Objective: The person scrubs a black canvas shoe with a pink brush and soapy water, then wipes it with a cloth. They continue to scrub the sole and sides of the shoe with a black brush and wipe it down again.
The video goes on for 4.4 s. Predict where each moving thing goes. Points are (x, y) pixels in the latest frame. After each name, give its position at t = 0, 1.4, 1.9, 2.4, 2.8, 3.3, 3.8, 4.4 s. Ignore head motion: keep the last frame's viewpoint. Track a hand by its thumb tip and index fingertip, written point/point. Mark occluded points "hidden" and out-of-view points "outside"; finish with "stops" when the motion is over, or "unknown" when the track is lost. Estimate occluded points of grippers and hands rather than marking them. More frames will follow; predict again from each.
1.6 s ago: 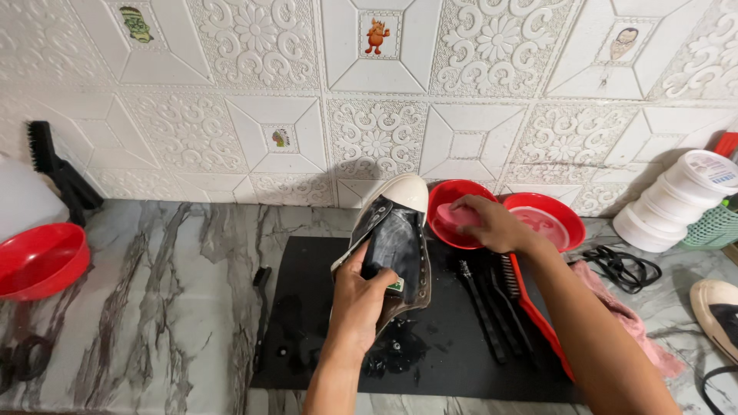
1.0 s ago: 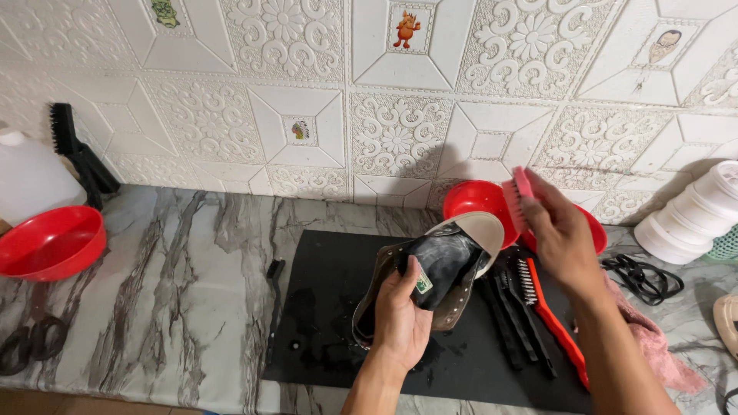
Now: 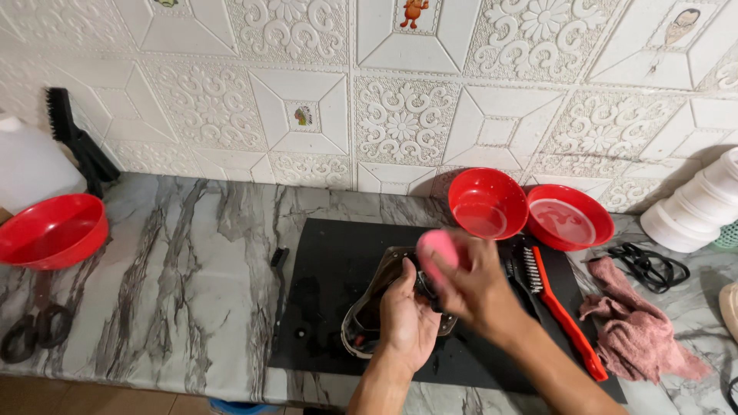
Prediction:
black canvas shoe: (392, 297) (375, 307) (374, 303) (406, 276) (405, 276) (382, 300) (413, 290) (424, 290)
pink oval scrub brush: (437, 254) (426, 257) (422, 275) (438, 286) (430, 282) (432, 267) (452, 246) (549, 204)
left hand: (410, 264)/(440, 257) (381, 259)/(435, 259) (388, 269)/(427, 279) (382, 264)/(439, 264) (382, 265)/(444, 271) (392, 267)/(439, 264) (388, 267)/(444, 249) (449, 297)/(459, 292)
right hand: (435, 290)/(428, 254) (420, 306)/(410, 262) (426, 321)/(397, 285) (435, 327)/(424, 296) (423, 326)/(409, 289) (422, 305)/(417, 266) (446, 272)/(448, 236) (557, 210)/(555, 196)

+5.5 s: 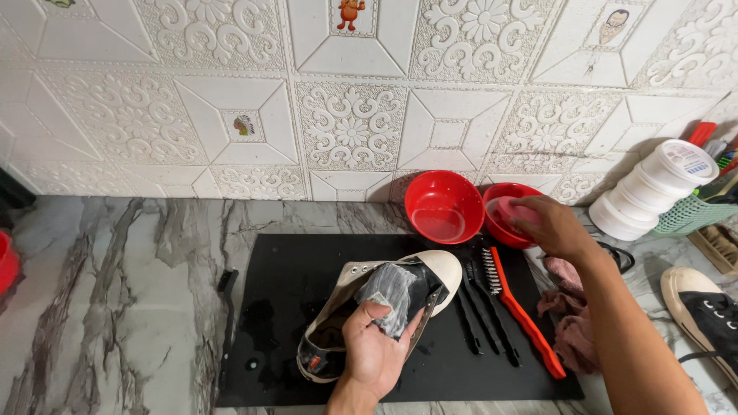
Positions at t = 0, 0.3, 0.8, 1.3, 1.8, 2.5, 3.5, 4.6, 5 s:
black canvas shoe: (381, 302) (382, 304) (377, 307) (375, 307) (371, 309) stops
pink oval scrub brush: (514, 213) (506, 202) (424, 278) (433, 260) (412, 263) (392, 265) (425, 285) (400, 265) (411, 261)
left hand: (386, 318)/(399, 290) (383, 317)/(394, 294) (377, 322)/(390, 291) (380, 322)/(393, 288) (392, 333)/(399, 301) (387, 335)/(392, 306) (373, 321)/(386, 291) (380, 327)/(390, 294) (381, 325)/(393, 292)
right hand: (510, 223)/(513, 210) (508, 225)/(508, 188) (429, 288)/(422, 270) (449, 303)/(419, 271) (413, 297)/(402, 260) (397, 296)/(387, 257) (425, 329)/(412, 285) (403, 298)/(395, 258) (415, 297)/(406, 255)

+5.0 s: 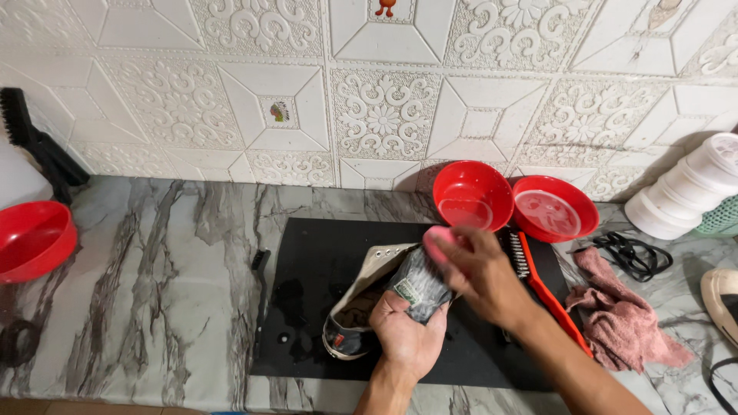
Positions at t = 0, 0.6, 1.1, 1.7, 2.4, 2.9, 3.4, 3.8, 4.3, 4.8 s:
black canvas shoe: (394, 290) (403, 285) (409, 294) (404, 287) (357, 259) (374, 275) (378, 255) (367, 230) (324, 182) (360, 177)
pink oval scrub brush: (441, 244) (502, 250) (503, 322) (487, 340) stops
pink cloth: (619, 320) (619, 320) (619, 320) (607, 304) (448, 191) (407, 181) (405, 172) (464, 256) (352, 257) (355, 220)
left hand: (408, 306)/(420, 276) (404, 295)/(412, 277) (360, 348)/(358, 289) (373, 348)/(338, 300) (345, 341)/(308, 320) (335, 299)/(381, 292) (339, 271)/(398, 255) (335, 246)/(325, 199) (301, 249)/(305, 200) (342, 270)/(363, 216)
right hand: (444, 280)/(435, 240) (486, 271)/(512, 217) (481, 354)/(511, 329) (603, 306)/(655, 289) (458, 230)/(466, 190) (417, 222)/(420, 185) (415, 204)/(394, 194) (485, 228)/(500, 193) (371, 310)/(347, 269) (356, 265)/(355, 232)

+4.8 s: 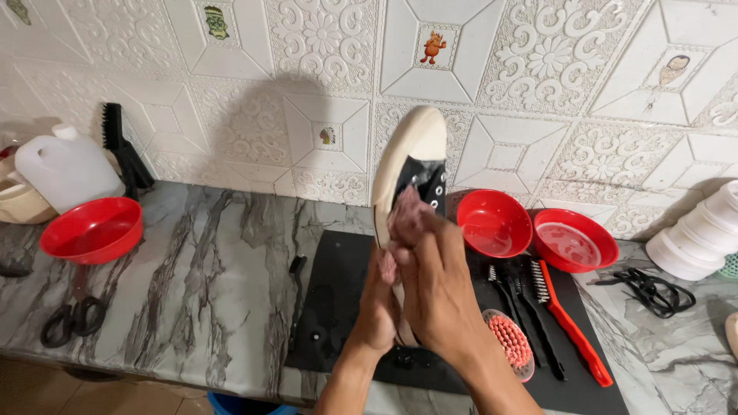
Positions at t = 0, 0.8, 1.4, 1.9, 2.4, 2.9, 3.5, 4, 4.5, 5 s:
black canvas shoe: (409, 190) (418, 242) (409, 188) (383, 212) (436, 264) (406, 226) (411, 211) (377, 219) (419, 255) (380, 225)
pink cloth: (404, 225) (435, 211) (415, 222) (449, 263) (473, 173) (441, 233) (437, 242) (463, 297) (504, 208) (374, 280)
left hand: (390, 265)/(407, 224) (385, 249)/(401, 224) (388, 233)/(403, 208) (353, 225)/(397, 213) (416, 280)/(431, 230) (372, 256)/(417, 219) (380, 233)/(406, 197) (348, 252)/(387, 219) (378, 274)/(429, 260) (363, 278)/(391, 272)
right hand: (405, 259)/(404, 233) (457, 210)/(453, 214) (414, 249)/(408, 238) (446, 295)/(444, 278) (489, 170)/(436, 216) (432, 251)/(429, 252) (440, 281)/(442, 283) (461, 309)/(485, 291) (557, 201)/(544, 199) (436, 320)/(379, 312)

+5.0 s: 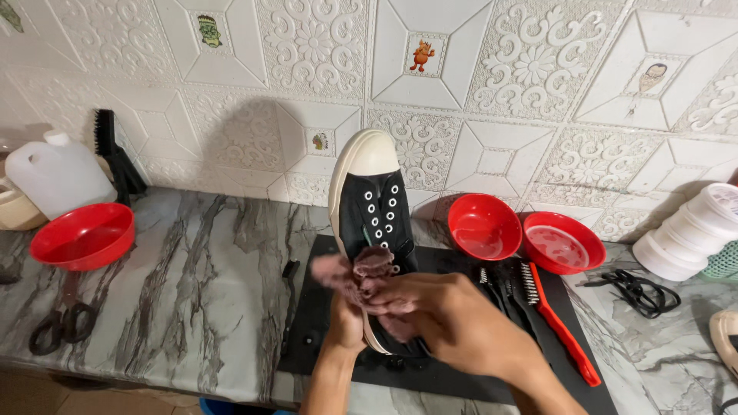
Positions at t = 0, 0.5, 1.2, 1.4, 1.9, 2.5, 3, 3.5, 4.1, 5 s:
black canvas shoe: (371, 228) (394, 277) (394, 237) (397, 242) (389, 304) (375, 316) (375, 316) (364, 321) (376, 311) (378, 248)
pink cloth: (363, 280) (361, 228) (435, 266) (428, 317) (420, 330) (409, 289) (399, 254) (405, 261) (410, 269) (413, 212)
left hand: (354, 280)/(383, 274) (361, 286)/(371, 249) (361, 273)/(406, 249) (364, 272)/(390, 233) (356, 300)/(371, 281) (353, 309)/(352, 293) (354, 318)/(379, 311) (337, 329)/(350, 326) (377, 321)/(372, 309) (361, 275)/(396, 232)
right hand: (425, 320)/(369, 312) (380, 256)/(349, 250) (440, 280)/(428, 271) (463, 358)/(435, 343) (415, 361)/(409, 312) (402, 325)/(400, 314) (396, 239)/(402, 247) (353, 345)/(373, 315) (403, 237)/(405, 234) (390, 253)/(416, 178)

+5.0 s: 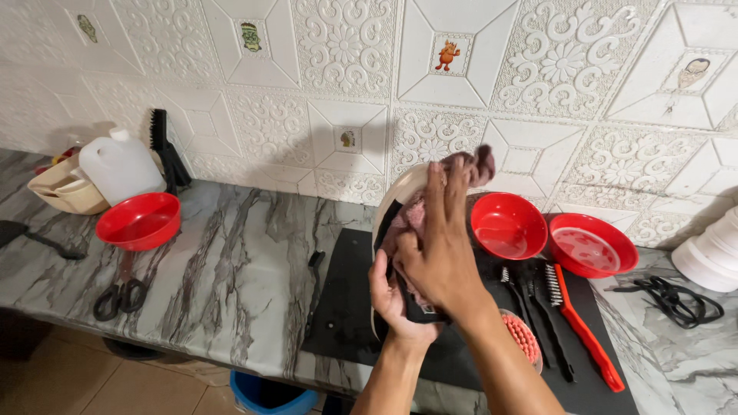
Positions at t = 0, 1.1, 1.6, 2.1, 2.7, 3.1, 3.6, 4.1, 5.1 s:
black canvas shoe: (398, 236) (413, 223) (404, 231) (399, 231) (393, 218) (399, 228) (410, 237) (408, 228) (416, 224)
pink cloth: (432, 202) (414, 253) (430, 224) (428, 335) (427, 237) (425, 210) (449, 267) (431, 208) (420, 263)
left hand: (381, 261)/(416, 222) (361, 246)/(383, 283) (381, 245)/(422, 221) (362, 230)/(398, 195) (379, 238)/(421, 214) (409, 236)/(421, 222) (393, 236)/(417, 214) (392, 240)/(422, 219) (378, 235)/(393, 267)
right hand: (409, 240)/(435, 170) (413, 295)/(398, 270) (421, 243)/(425, 210) (448, 311)/(436, 301) (421, 290)/(409, 245) (432, 247)/(436, 194) (458, 293)/(440, 268) (428, 260)/(439, 207) (417, 304)/(406, 288)

